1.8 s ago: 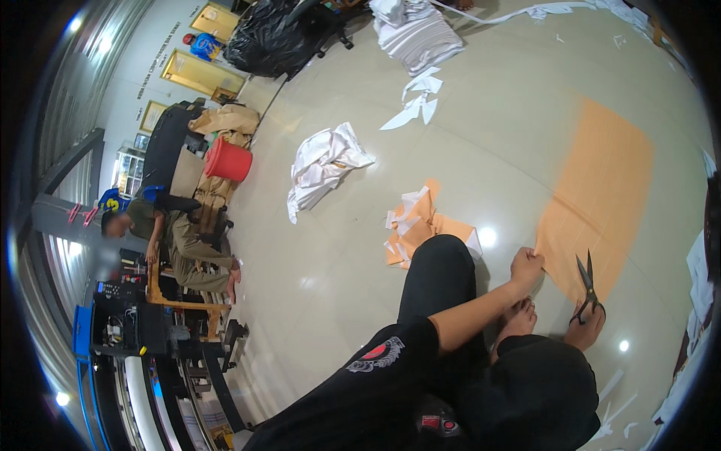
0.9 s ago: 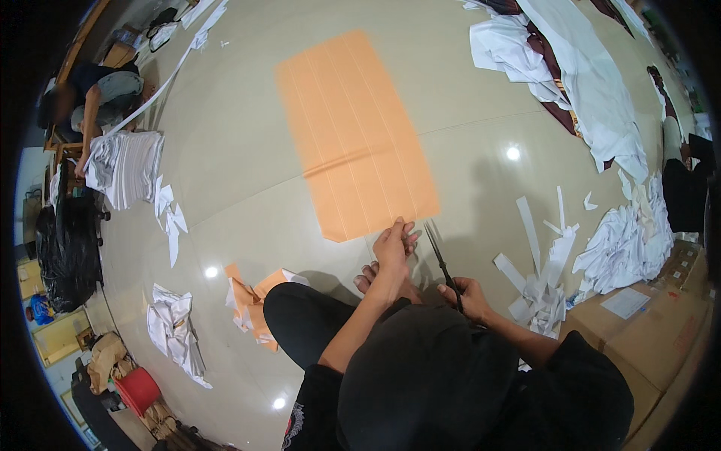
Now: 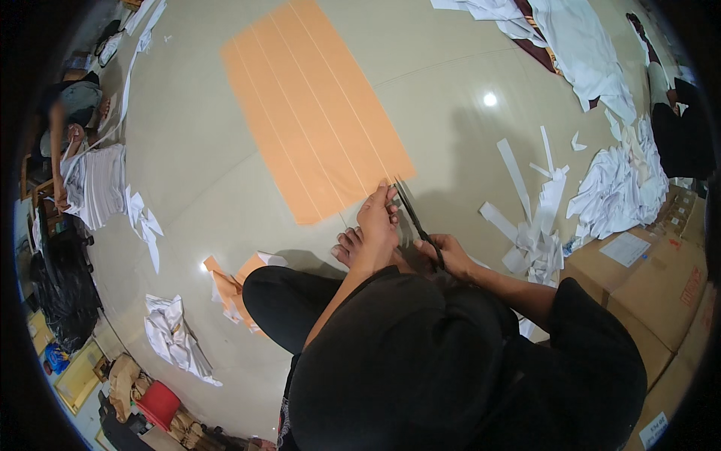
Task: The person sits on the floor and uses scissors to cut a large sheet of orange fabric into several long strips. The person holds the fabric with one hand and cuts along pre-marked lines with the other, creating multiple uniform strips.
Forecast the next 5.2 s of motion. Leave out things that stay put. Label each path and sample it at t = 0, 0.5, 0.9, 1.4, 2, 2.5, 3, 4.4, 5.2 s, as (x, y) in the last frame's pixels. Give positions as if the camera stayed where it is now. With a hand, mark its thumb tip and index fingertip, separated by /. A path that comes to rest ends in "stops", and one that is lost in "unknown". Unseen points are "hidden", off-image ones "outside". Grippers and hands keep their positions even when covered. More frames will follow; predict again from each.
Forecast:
black scissors: (417, 223) (409, 216) (409, 215) (408, 214) (409, 216) (405, 203) (403, 195) (402, 197) (396, 183)
right hand: (417, 242)/(422, 257) (406, 231)/(414, 246) (406, 232)/(415, 248) (406, 232)/(416, 249) (406, 233)/(416, 250) (402, 222)/(411, 237) (400, 213)/(410, 228) (398, 215)/(408, 229) (393, 199)/(402, 215)

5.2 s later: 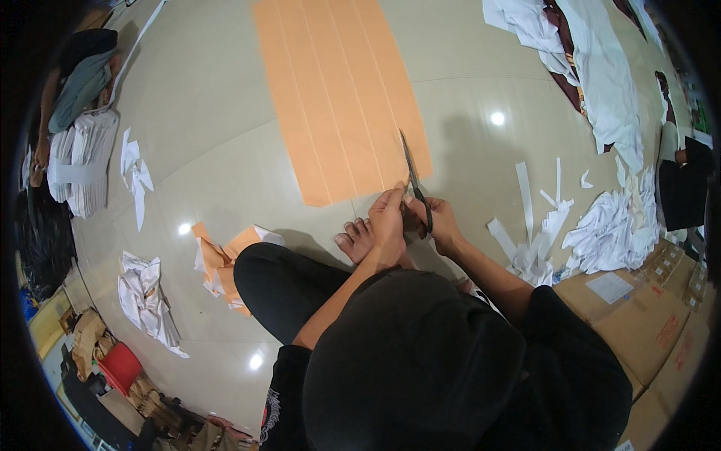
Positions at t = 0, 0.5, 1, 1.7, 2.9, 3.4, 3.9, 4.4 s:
black scissors: (415, 183) (414, 178) (414, 179) (415, 176) (410, 161) (410, 160) (406, 146) (405, 146)
right hand: (409, 197)/(413, 215) (408, 193)/(413, 212) (409, 195)/(414, 214) (411, 191)/(415, 211) (403, 173)/(405, 193) (403, 170)/(408, 192) (399, 155)/(411, 178) (397, 155)/(409, 175)

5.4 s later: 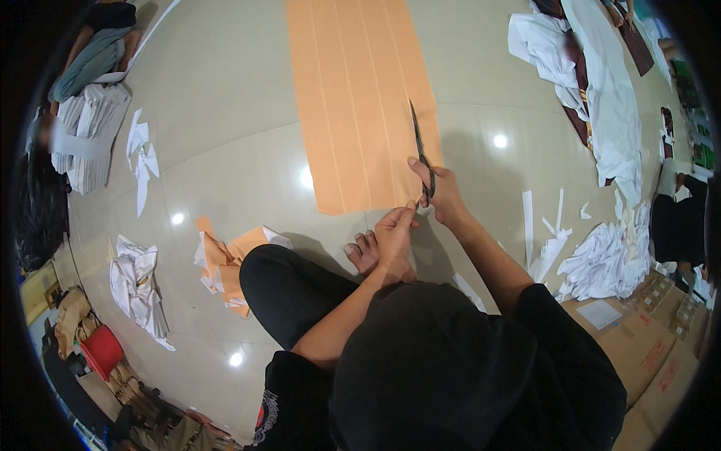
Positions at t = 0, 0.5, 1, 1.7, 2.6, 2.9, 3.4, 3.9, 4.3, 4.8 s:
black scissors: (421, 152) (421, 152) (421, 146) (419, 141) (417, 124) (417, 123) (416, 124) (414, 118) (412, 108) (413, 110)
right hand: (412, 160)/(427, 183) (411, 161)/(422, 182) (411, 154)/(422, 178) (409, 147)/(419, 169) (408, 132)/(416, 152) (408, 132)/(418, 153) (406, 133)/(419, 153) (405, 126)/(415, 146) (403, 116)/(414, 135) (401, 118)/(414, 135)

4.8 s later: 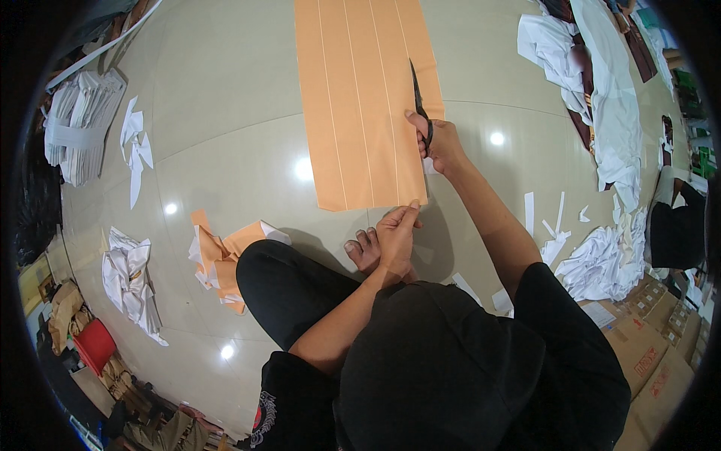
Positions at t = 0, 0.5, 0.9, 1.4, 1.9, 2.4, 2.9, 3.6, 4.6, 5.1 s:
black scissors: (419, 106) (418, 96) (417, 96) (417, 84) (415, 81) (415, 80) (414, 79) (413, 79) (412, 68) (412, 69)
right hand: (407, 114)/(420, 132) (408, 102)/(418, 121) (406, 102)/(416, 121) (407, 87)/(413, 108) (404, 86)/(412, 105) (404, 86)/(412, 105) (404, 84)/(411, 103) (402, 85)/(409, 102) (402, 72)/(410, 90) (399, 73)/(407, 89)

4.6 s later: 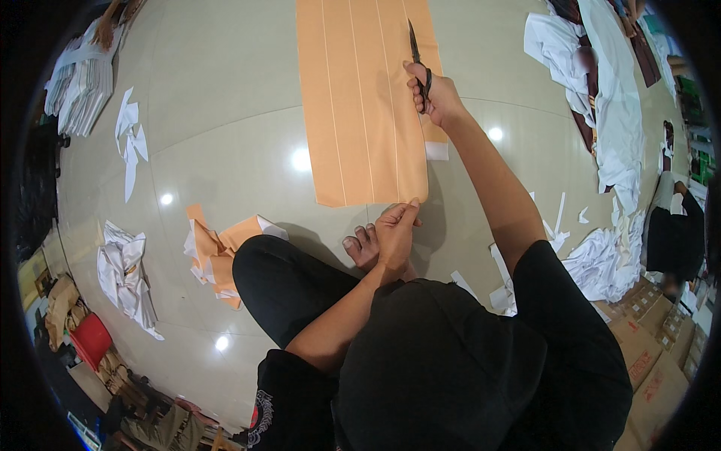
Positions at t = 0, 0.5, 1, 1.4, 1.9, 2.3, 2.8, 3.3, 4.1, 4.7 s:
black scissors: (417, 62) (416, 63) (415, 56) (416, 50) (416, 53) (414, 44) (413, 39) (413, 39) (412, 29) (411, 31)
right hand: (406, 65)/(413, 85) (402, 67)/(411, 83) (406, 58)/(412, 76) (404, 52)/(412, 69) (402, 56)/(413, 71) (402, 47)/(410, 63) (401, 42)/(409, 58) (400, 44)/(410, 58) (399, 32)/(408, 47) (397, 35)/(408, 48)

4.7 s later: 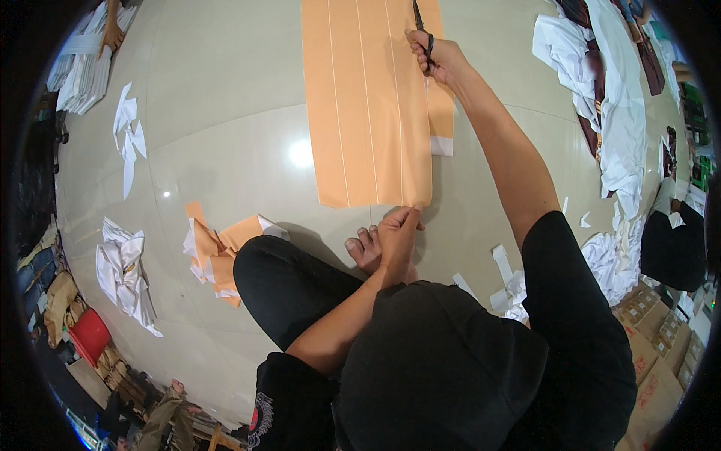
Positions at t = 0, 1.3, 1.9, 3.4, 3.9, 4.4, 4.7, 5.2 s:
black scissors: (420, 29) (419, 15) (418, 10) (421, 6) stops
right hand: (406, 33)/(416, 46) (406, 16)/(418, 31) (402, 12)/(412, 23) outside/(410, 12) stops

